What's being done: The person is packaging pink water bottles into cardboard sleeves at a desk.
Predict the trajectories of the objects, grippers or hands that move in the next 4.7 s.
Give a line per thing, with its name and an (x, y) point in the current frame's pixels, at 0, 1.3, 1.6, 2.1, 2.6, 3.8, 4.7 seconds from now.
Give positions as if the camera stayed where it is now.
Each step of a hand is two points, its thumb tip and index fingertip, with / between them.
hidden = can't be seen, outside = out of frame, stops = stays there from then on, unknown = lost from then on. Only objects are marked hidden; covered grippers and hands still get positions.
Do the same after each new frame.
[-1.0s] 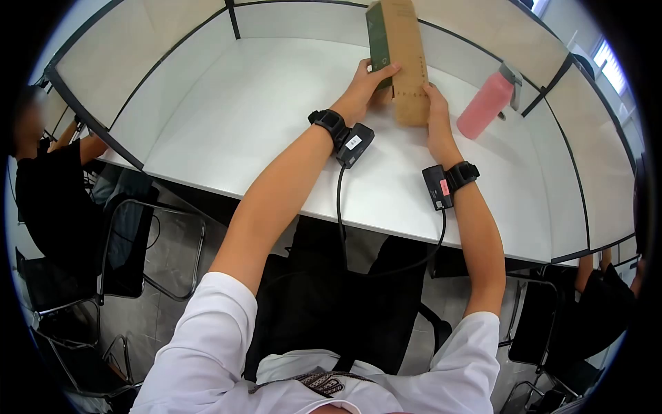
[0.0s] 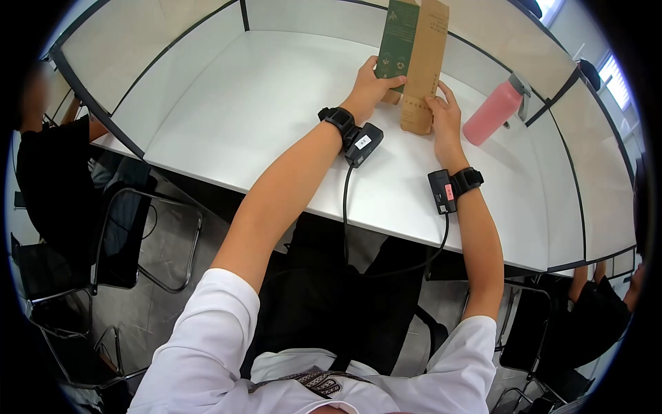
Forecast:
brown and green cardboard sleeve: (416, 58) (417, 68) (420, 62) (418, 66) (420, 68) (406, 49) (365, 54)
right hand: (428, 97)/(434, 82) (424, 91)/(433, 88) (423, 93)/(435, 85) (425, 86)/(436, 73) (435, 84)/(423, 80) (444, 88)/(436, 80) (426, 97)/(426, 92)

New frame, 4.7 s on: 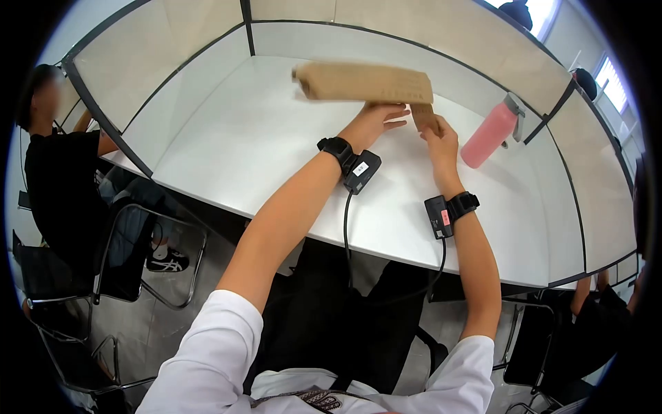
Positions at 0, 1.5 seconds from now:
brown and green cardboard sleeve: (364, 83) (401, 89)
left hand: (401, 103)/(402, 93) (348, 81)/(353, 69)
right hand: (423, 123)/(423, 118) (437, 123)/(447, 108)

